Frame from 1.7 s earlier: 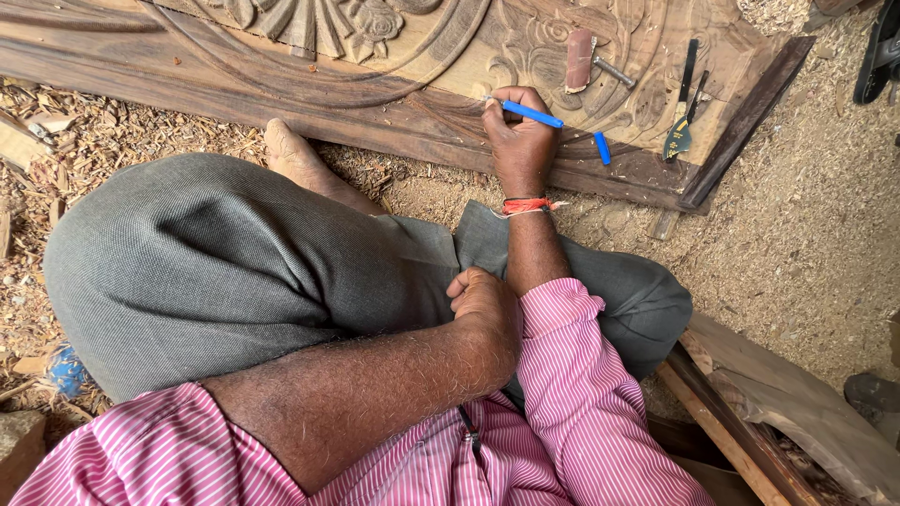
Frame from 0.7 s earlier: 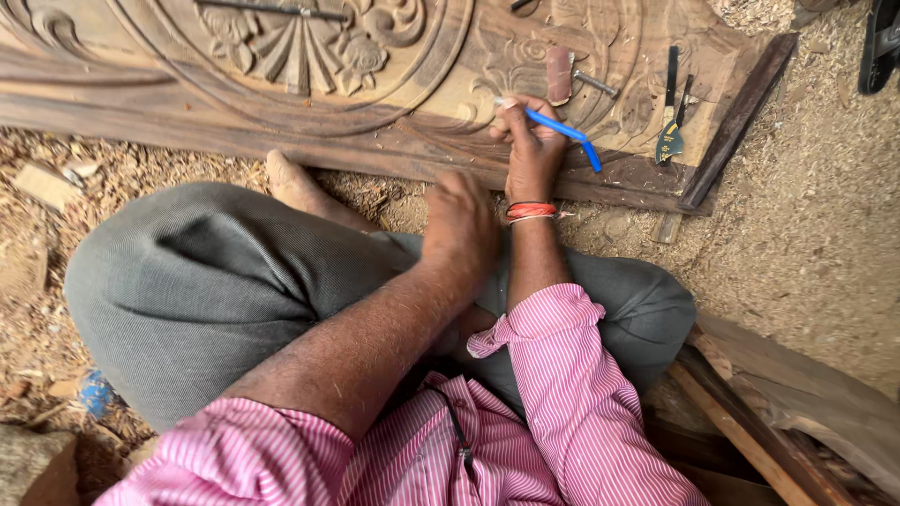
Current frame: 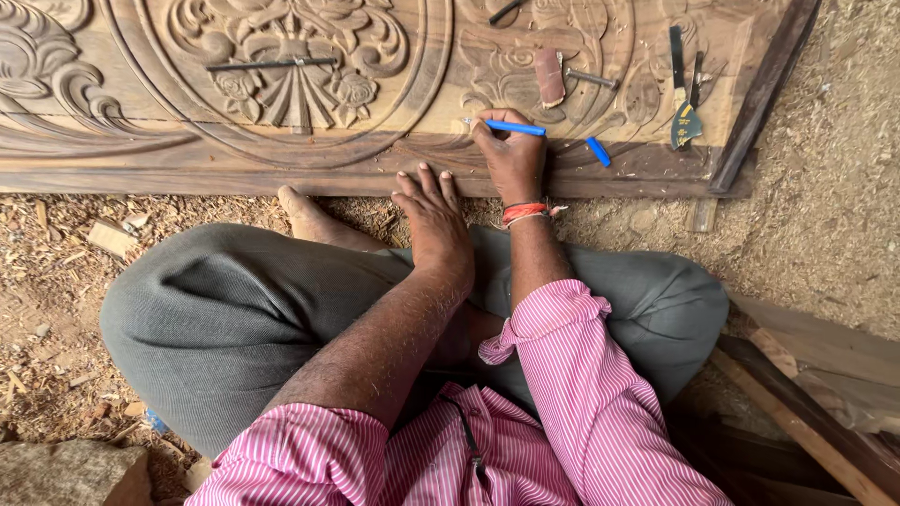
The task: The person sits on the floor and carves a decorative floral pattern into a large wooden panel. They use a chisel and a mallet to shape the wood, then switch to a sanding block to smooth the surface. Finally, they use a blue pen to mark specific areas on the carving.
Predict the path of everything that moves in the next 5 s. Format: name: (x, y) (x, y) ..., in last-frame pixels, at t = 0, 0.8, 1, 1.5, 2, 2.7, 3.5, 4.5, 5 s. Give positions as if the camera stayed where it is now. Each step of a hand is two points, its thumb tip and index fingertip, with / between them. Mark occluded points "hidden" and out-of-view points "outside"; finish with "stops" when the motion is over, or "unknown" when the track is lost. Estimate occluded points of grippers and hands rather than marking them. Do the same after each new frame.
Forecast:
blue pen: (508, 126) (515, 123) (517, 132) (527, 126) (516, 129) (512, 127) (518, 129) (506, 141) (509, 141)
left hand: (453, 235)/(442, 172) (459, 223)/(440, 167) (472, 233)/(450, 176) (476, 225)/(451, 171) (457, 223)/(444, 172) (463, 230)/(444, 175) stops
right hand: (476, 124)/(479, 118) (477, 120)/(482, 118) (481, 126)/(484, 122) (490, 120)/(495, 115) (479, 125)/(483, 123) (474, 126)/(478, 123) (479, 127)/(482, 125) (470, 144)/(472, 141) (474, 143)/(475, 140)

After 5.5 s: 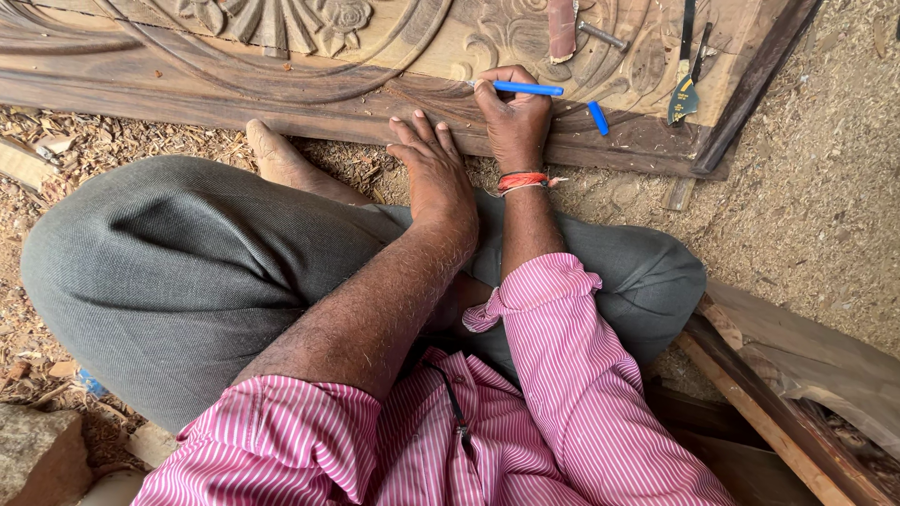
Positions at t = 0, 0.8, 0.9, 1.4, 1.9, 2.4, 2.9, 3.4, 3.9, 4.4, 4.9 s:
right hand: (480, 84)/(482, 81) (480, 82)/(483, 79) (480, 83)/(483, 80) (481, 81)/(484, 78) (484, 77)/(487, 73) (481, 82)/(484, 79) (478, 85)/(481, 84) (481, 81)/(485, 78) (483, 75)/(486, 69) (476, 66)/(480, 62) (483, 65)/(486, 62)

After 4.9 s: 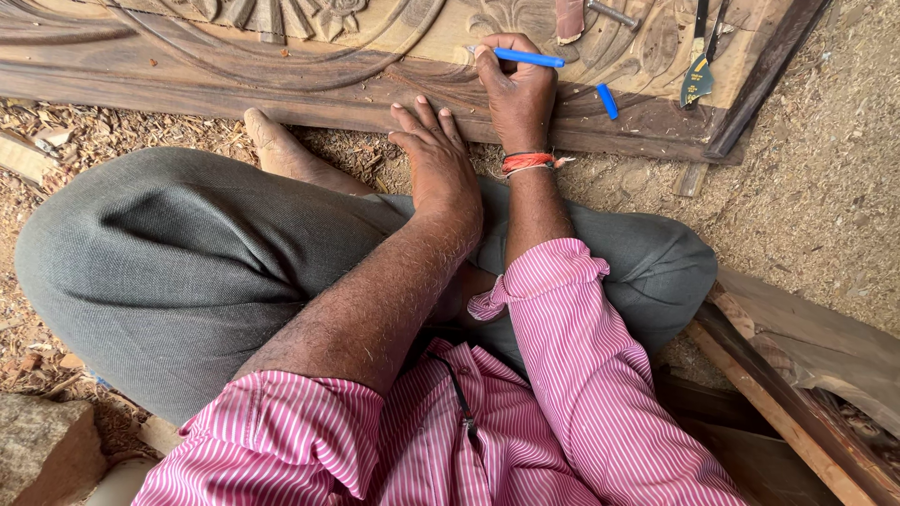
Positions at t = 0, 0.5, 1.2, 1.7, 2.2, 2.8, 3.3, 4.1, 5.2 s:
blue pen: (520, 56) (526, 60) (628, 87) (548, 88) (522, 67) (512, 63) (518, 63) (518, 65) (505, 44)
left hand: (459, 177)/(442, 108) (458, 173)/(443, 106) (486, 314)/(493, 289) (483, 253)/(477, 225) (466, 201)/(452, 148) stops
right hand: (481, 49)/(484, 46) (485, 58)/(486, 56) (604, 53)/(601, 49) (517, 68)/(516, 63) (487, 53)/(489, 46) (480, 51)/(482, 41) (486, 51)/(489, 44) (484, 56)/(487, 50) (470, 33)/(473, 26)

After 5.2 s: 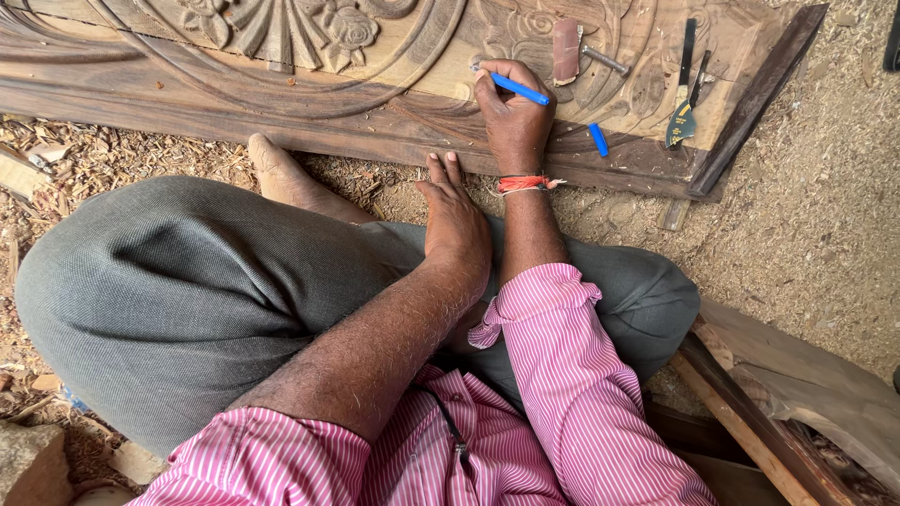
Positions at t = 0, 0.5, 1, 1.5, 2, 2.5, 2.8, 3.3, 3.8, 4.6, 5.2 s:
blue pen: (513, 86) (517, 87) (523, 50) (519, 48) (521, 39) (527, 30) (543, 29) (563, 61) (550, 74) (584, 86) (537, 100)
right hand: (480, 74)/(483, 67) (485, 77)/(488, 71) (486, 55)/(488, 52) (483, 59)/(488, 56) (484, 51)/(487, 49) (491, 40)/(494, 41) (507, 39)/(509, 42) (521, 60)/(518, 58) (516, 68)/(516, 63) (551, 65)/(547, 60) (505, 81)/(506, 78)

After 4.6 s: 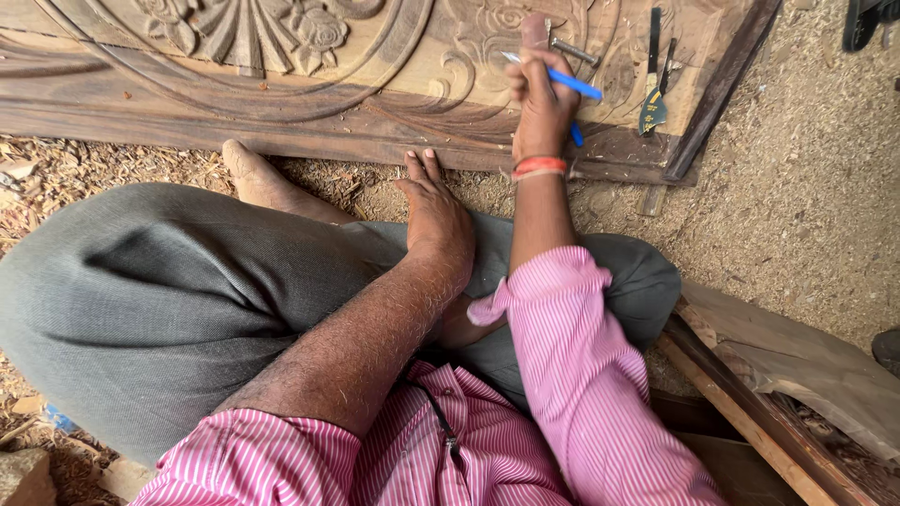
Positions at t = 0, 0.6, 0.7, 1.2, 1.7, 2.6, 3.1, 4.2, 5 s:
blue pen: (558, 77) (513, 94) (515, 90) (525, 107) (528, 106) (513, 95) (511, 97) (519, 96) (521, 97)
left hand: (455, 221)/(437, 177) (452, 228)/(439, 184) (453, 220)/(438, 179) (469, 229)/(450, 186) (465, 242)/(450, 192) (462, 230)/(448, 183) stops
right hand: (525, 59)/(521, 54) (481, 76)/(481, 73) (479, 73)/(481, 68) (495, 83)/(499, 80) (493, 89)/(498, 85) (478, 82)/(482, 78) (475, 80)/(479, 78) (480, 83)/(485, 84) (482, 90)/(486, 92)

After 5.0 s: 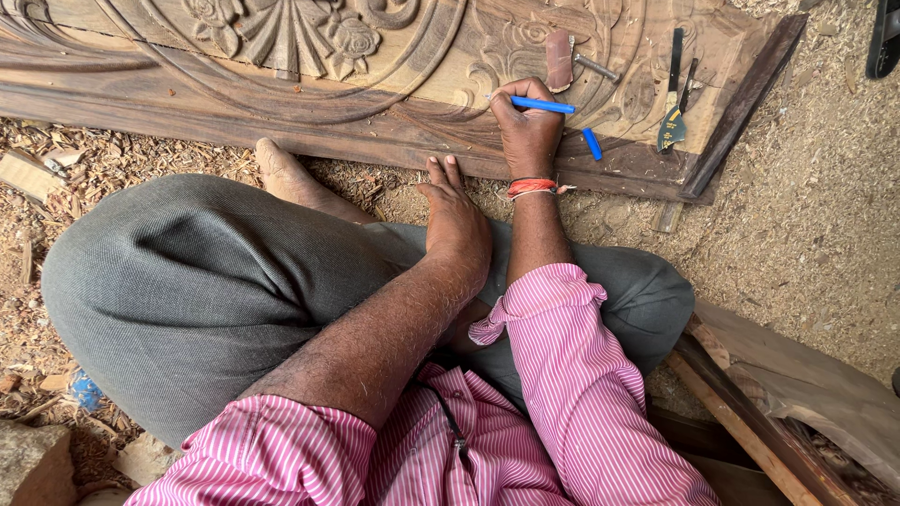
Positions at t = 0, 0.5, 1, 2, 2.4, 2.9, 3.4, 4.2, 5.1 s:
blue pen: (534, 103) (553, 101) (547, 113) (547, 111) (539, 110) (537, 106) (537, 107) (533, 102) (529, 93)
right hand: (496, 94)/(500, 96) (507, 96)/(513, 96) (507, 102)/(513, 99) (506, 103)/(511, 104) (496, 101)/(499, 101) (499, 91)/(502, 92) (497, 93)/(502, 93) (496, 91)/(499, 91) (490, 81)/(497, 76)

